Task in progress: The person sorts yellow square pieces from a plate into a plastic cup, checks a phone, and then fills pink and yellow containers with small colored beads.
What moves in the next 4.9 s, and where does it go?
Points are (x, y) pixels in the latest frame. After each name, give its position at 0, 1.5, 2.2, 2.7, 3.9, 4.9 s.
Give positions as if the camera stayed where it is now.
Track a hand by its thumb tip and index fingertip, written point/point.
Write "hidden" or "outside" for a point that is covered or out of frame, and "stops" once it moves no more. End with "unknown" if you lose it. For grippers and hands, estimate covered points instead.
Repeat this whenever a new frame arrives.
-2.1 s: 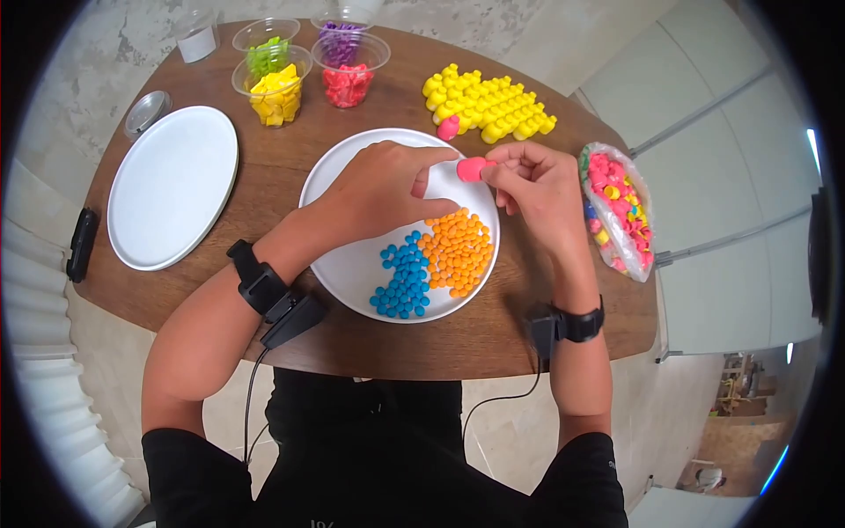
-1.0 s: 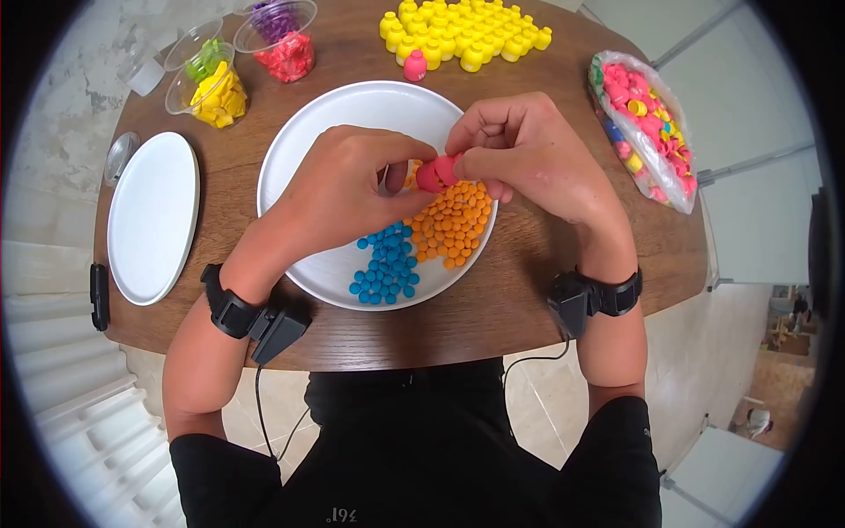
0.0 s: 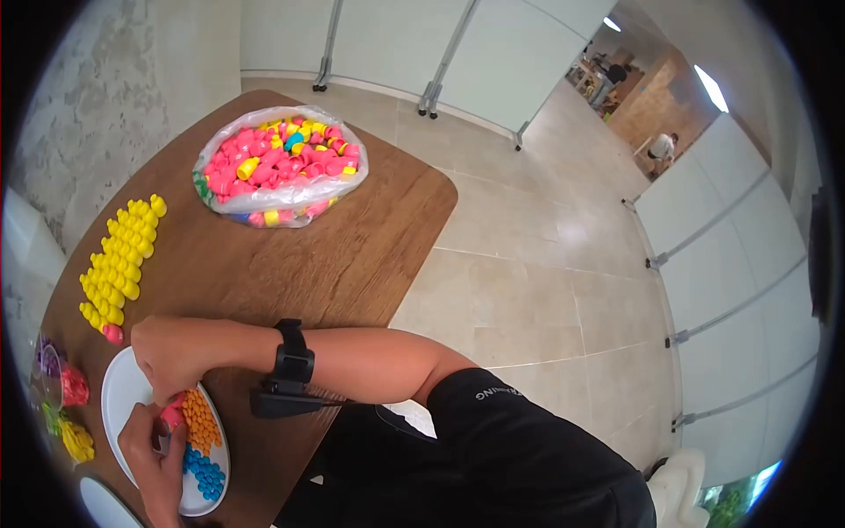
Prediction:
small pink bottle: (172, 416) (119, 404) (113, 406) hidden hidden hidden
left hand: (177, 433)/(162, 416) (112, 411)/(122, 405) (103, 411)/(115, 401) (134, 411)/(125, 391) (147, 422)/(129, 389) (142, 414)/(123, 390)
right hand: (174, 403)/(175, 387) (125, 382)/(131, 391) (121, 400)/(121, 391) (130, 409)/(132, 393) (248, 170)/(254, 160) (129, 320)/(105, 300)

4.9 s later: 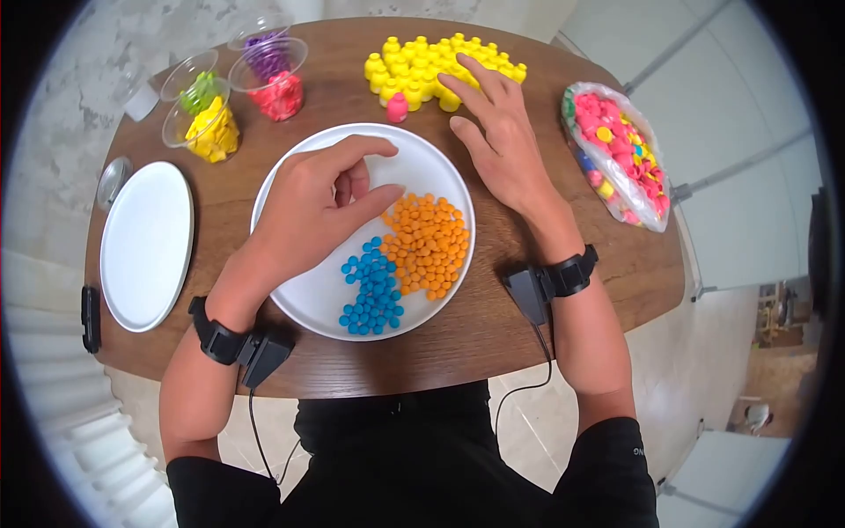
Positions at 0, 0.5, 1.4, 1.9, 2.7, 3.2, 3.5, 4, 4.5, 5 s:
small pink bottle: (397, 108) (398, 110) (455, 127) (411, 179) (405, 174) (403, 177) (400, 196) (424, 241) (423, 250) (424, 238)
left hand: (385, 196)/(391, 159) (380, 182)/(379, 154) (383, 190)/(383, 158) (381, 210)/(385, 174) (398, 206)/(404, 182) (398, 207)/(403, 183) (391, 216)/(393, 191) (411, 259)/(424, 227) (409, 260)/(426, 234) (400, 245)/(421, 230)
right hand: (458, 122)/(447, 82) (405, 144)/(404, 106) (444, 136)/(452, 122) (386, 191)/(397, 175) (394, 168)/(389, 160) (397, 159)/(388, 162) (401, 184)/(400, 187) (438, 244)/(439, 233) (450, 255)/(453, 240) (449, 239)/(457, 225)

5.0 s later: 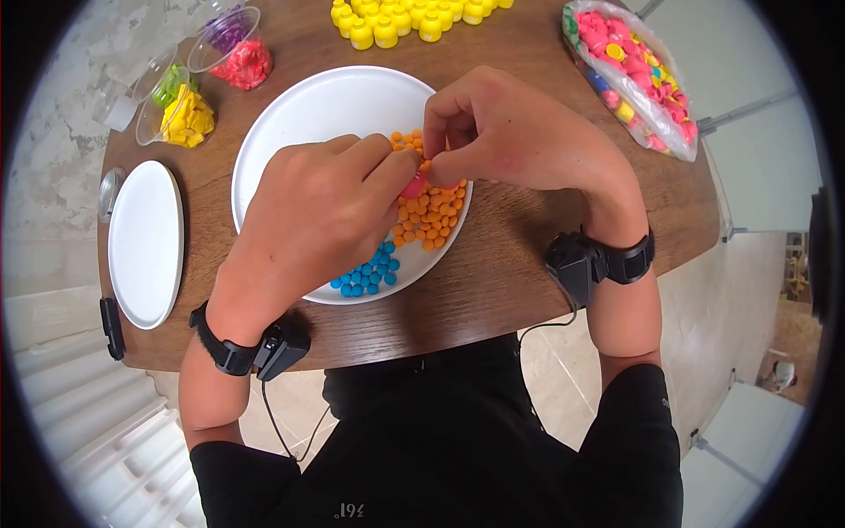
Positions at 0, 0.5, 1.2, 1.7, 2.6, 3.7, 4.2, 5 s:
small pink bottle: (416, 182) (399, 163) (380, 128) (374, 112) hidden hidden hidden hidden
left hand: (384, 193)/(401, 172) (371, 173)/(398, 143) (373, 159)/(375, 106) (374, 147)/(369, 106) (355, 118)/(358, 140) (348, 111)/(349, 131) (346, 101)/(366, 125) (354, 109)/(374, 114)
right hand: (437, 178)/(448, 162) (422, 125)/(431, 127) (386, 110)/(388, 111) (358, 120)/(374, 107) (590, 18)/(597, 17) (426, 213)/(420, 204) (408, 108)/(411, 100) outside

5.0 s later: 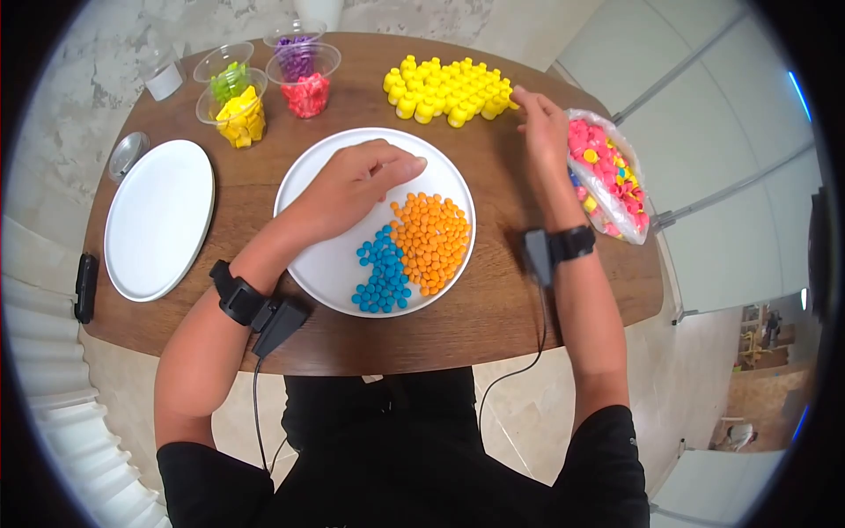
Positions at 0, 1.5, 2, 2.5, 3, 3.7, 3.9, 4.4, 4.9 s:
small yellow bottle: hidden (507, 130) (500, 154) (500, 159) (506, 160) (411, 171) (410, 170) (398, 167) (390, 165)
small yellow bottle: hidden (496, 138) (487, 162) (484, 167) (484, 167) hidden hidden hidden hidden
bunch of small yellow bottles: (473, 91) (469, 114) (466, 129) (462, 115) stops
left hand: (405, 166)/(411, 174) (414, 171)/(413, 179) (414, 166)/(415, 179) (407, 160)/(410, 181) (411, 164)/(413, 175) (410, 197)/(417, 171) (408, 197)/(416, 170) (399, 191)/(394, 167) (384, 183)/(378, 158)
right hand: (516, 90)/(512, 97) (485, 82)/(465, 80) (483, 101)/(466, 97) (516, 119)/(522, 119) (513, 156)/(514, 153) (421, 172)/(422, 164) (420, 166)/(414, 161) (407, 165)/(407, 159) (407, 166)/(407, 169)

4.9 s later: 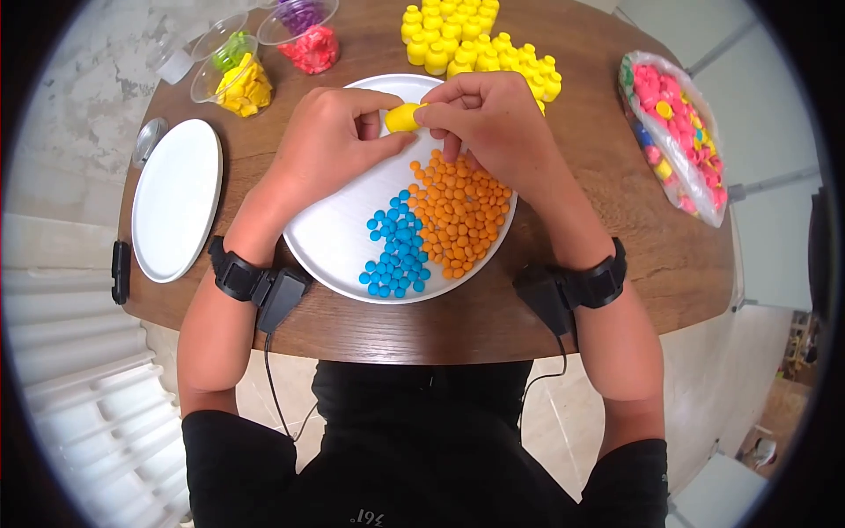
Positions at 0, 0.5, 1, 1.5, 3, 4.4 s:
small yellow bottle: (405, 117) (414, 118) (433, 116) (429, 109) (432, 99) (664, 73)
left hand: (403, 139)/(396, 110) (402, 140)/(403, 107) (421, 134)/(415, 108) (429, 124)/(406, 111) (414, 125)/(428, 82) (363, 81)/(349, 76)
right hand: (423, 118)/(427, 121) (429, 116)/(432, 119) (453, 110)/(452, 100) (468, 97)/(469, 90) (495, 66)/(462, 69) (655, 68)/(666, 66)

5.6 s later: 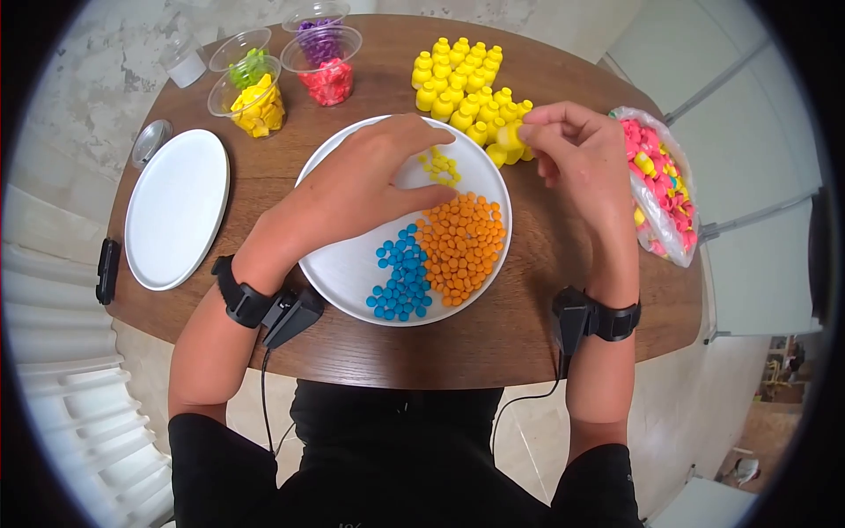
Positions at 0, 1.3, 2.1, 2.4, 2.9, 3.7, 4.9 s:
small yellow bottle: (511, 137) (437, 160) (435, 154) (403, 151) (365, 147) (363, 146) (408, 140)
small red beads: hidden hidden (430, 153) hidden hidden (380, 142) hidden
left hand: (439, 196)/(447, 141) (432, 177)/(423, 167) (418, 170)/(423, 146) (391, 162)/(393, 139) (367, 156)/(344, 141) (369, 149)/(336, 145) (397, 155)/(391, 141)
right hand: (525, 137)/(526, 132) (447, 152)/(442, 148) (462, 140)/(456, 140) (460, 142)/(458, 140) (467, 144)/(463, 144) (464, 141)/(462, 142) (471, 133)/(457, 132)

